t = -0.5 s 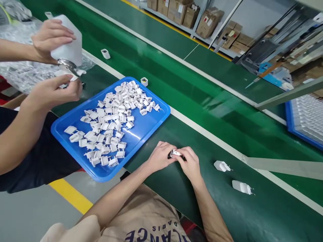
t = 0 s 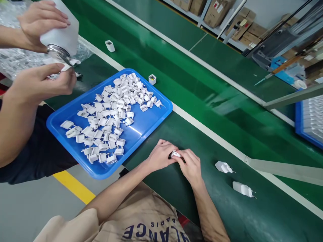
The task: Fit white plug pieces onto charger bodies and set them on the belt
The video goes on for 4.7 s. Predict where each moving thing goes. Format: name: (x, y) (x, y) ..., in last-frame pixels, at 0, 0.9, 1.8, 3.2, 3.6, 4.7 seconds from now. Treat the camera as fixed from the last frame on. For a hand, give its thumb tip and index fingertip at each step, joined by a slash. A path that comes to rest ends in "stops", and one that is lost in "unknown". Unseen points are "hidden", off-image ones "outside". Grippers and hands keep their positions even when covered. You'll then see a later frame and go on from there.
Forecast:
white charger body: (152, 79) (152, 79) (152, 79) (202, 170) (197, 167) (186, 157)
white plug piece: hidden hidden hidden (179, 162) (190, 155) (185, 158)
left hand: (177, 156)/(176, 153) (176, 155)/(177, 152) (145, 157)/(152, 153) (199, 170)/(195, 167) (194, 169)/(197, 153) (191, 157)/(187, 155)
right hand: (175, 154)/(174, 154) (174, 154)/(176, 157) (176, 100)/(181, 90) (193, 175)/(190, 170) (203, 168)/(200, 165) (190, 157)/(188, 159)

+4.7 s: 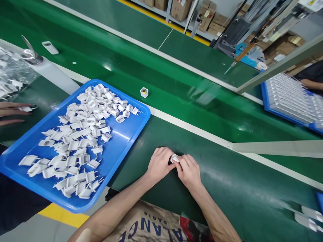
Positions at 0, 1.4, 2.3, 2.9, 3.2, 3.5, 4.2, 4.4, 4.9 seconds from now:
white charger body: (174, 159) hidden (252, 174) stops
white plug piece: (176, 158) hidden (261, 177) stops
white charger body: (144, 92) (162, 120) (174, 155) (172, 156) (173, 156) (173, 156) (173, 158) (175, 157) (224, 164)
white plug piece: hidden hidden (195, 154) (177, 156) (174, 155) (176, 155) (175, 157) (180, 155) (230, 165)
left hand: (178, 159)/(173, 158) (97, 142)/(103, 145) (175, 160)/(178, 146) (177, 157)/(174, 152) (177, 157)/(173, 152) (177, 157)/(174, 152) (179, 161)/(175, 153) (179, 165)/(175, 148) (175, 157)/(174, 149)
right hand: (176, 160)/(175, 162) (164, 118)/(161, 113) (191, 148)/(185, 145) (175, 156)/(173, 152) (173, 156)/(174, 155) (175, 156)/(175, 155) (174, 156)/(175, 156) (178, 155)/(176, 153) (228, 162)/(225, 162)

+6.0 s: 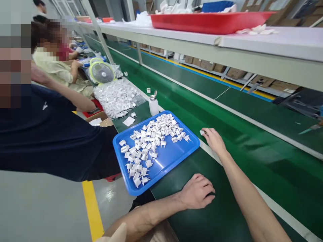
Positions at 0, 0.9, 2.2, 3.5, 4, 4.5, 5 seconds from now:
white charger body: (202, 132) (223, 201) (217, 201) (218, 202) outside outside outside
white plug piece: hidden hidden (220, 201) (221, 203) outside outside outside
white charger body: (148, 90) (148, 90) (148, 90) (148, 90) (148, 90) (148, 90) (180, 117)
left hand: (216, 199)/(216, 198) (183, 158)/(186, 161) (229, 206)/(219, 197) (220, 200)/(215, 199) (195, 192)/(193, 186) (187, 186)/(187, 190) (185, 187)/(185, 191)
right hand: (204, 133)/(200, 132) (238, 209)/(239, 206) (228, 201)/(229, 201) (221, 199)/(222, 205) outside (212, 146)/(215, 142) (179, 115)/(179, 116)

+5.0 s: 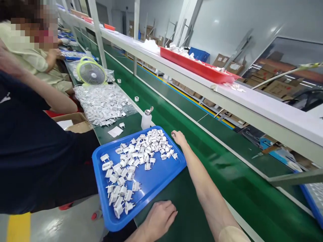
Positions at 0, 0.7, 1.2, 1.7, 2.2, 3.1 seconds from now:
white charger body: (173, 134) (197, 221) (205, 221) (208, 221) (205, 226) (203, 224)
white plug piece: hidden hidden (172, 176) (221, 227) (217, 228) (205, 226)
left hand: (174, 210)/(175, 215) (153, 171)/(148, 172) (173, 177)/(168, 188) (208, 230)/(208, 211) (211, 235)/(207, 223) (210, 230)/(202, 223)
right hand: (171, 132)/(171, 132) (204, 226)/(194, 214) (229, 231)/(229, 226) (218, 230)/(220, 221) (218, 229)/(215, 228) (207, 226)/(204, 224)

